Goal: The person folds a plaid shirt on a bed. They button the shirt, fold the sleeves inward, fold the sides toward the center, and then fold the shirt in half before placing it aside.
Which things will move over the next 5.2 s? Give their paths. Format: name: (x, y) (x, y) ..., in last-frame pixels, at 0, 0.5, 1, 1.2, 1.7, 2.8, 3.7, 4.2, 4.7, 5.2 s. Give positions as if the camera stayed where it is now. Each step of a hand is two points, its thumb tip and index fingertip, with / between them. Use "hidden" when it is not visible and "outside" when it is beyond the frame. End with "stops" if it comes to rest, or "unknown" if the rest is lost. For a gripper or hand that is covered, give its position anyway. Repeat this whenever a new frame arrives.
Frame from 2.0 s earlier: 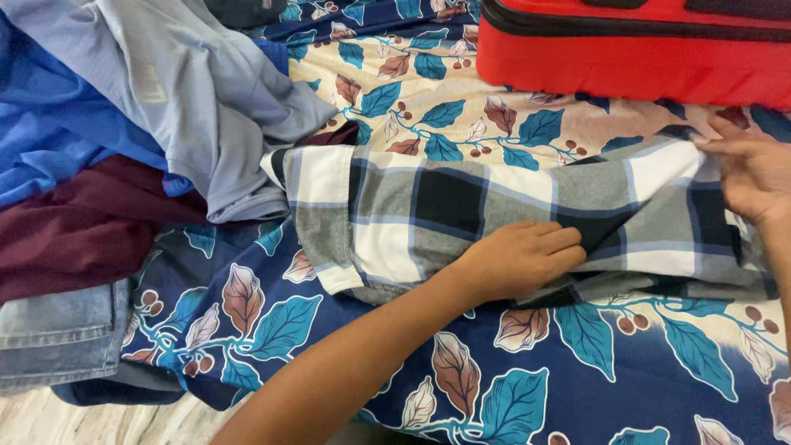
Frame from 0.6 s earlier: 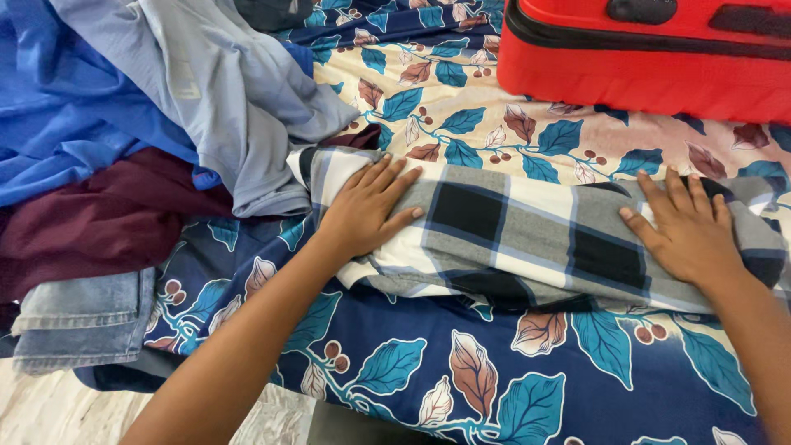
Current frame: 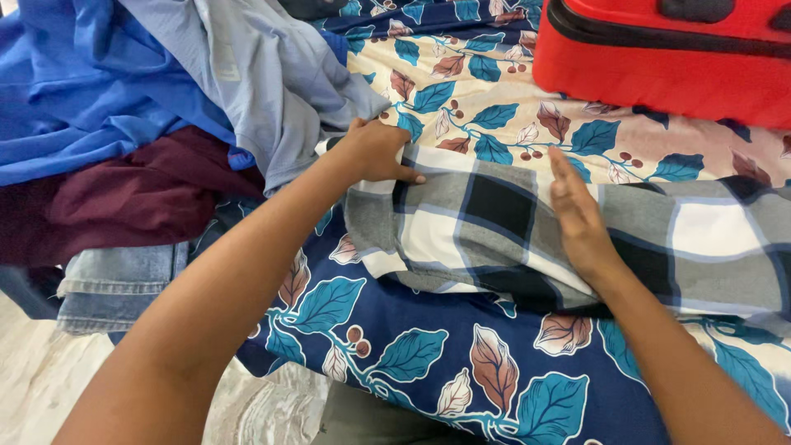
black, white and grey plaid shirt: (550, 237) (553, 232) (625, 231) (670, 229) (677, 233) (572, 202) (575, 208) (570, 203) (582, 204) (639, 194)
left hand: (420, 186)/(407, 143) (394, 171)/(409, 138) (565, 104)/(570, 77) (700, 101)/(663, 76) (594, 142)/(574, 112) (464, 165)/(449, 130) (464, 167)/(449, 125) (446, 165)/(446, 140) (511, 215)/(511, 122) (543, 213)/(525, 145)
right hand: (569, 180)/(556, 148) (615, 173)/(594, 149) (606, 185)/(568, 163) (636, 191)/(593, 177) (643, 178)/(604, 163) (661, 157)/(649, 135) (485, 204)/(500, 152) (506, 194)/(517, 152) (531, 165)/(562, 110) (647, 179)/(665, 116)

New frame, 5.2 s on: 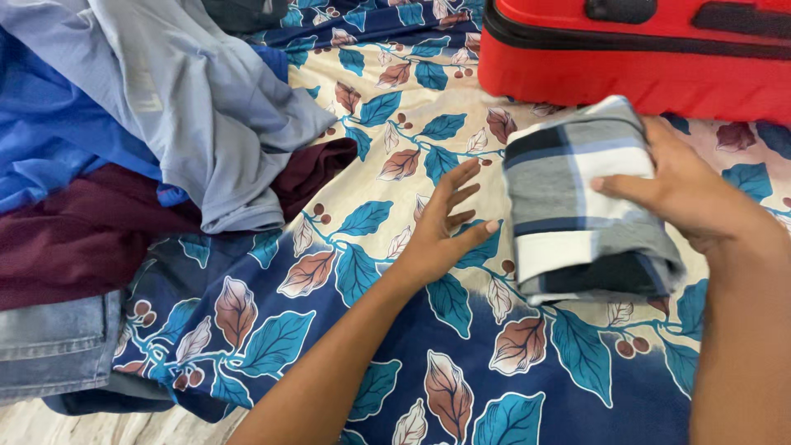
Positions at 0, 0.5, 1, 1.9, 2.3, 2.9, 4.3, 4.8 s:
black, white and grey plaid shirt: (587, 204) (590, 225) (638, 236) hidden hidden hidden hidden hidden
light blue t-shirt: (200, 105) (200, 105) (200, 105) (200, 105) (200, 105) (200, 105) (445, 163) (474, 209)
left hand: (496, 230)/(474, 163) (554, 214)/(526, 193) (620, 236)/(596, 203) (588, 312)/(611, 276) (465, 250)/(471, 214) (244, 224)/(213, 189) (358, 235)/(335, 182) (502, 259)/(492, 172)
right hand: (592, 189)/(605, 127) (611, 202)/(618, 192) (675, 251)/(675, 229) unknown

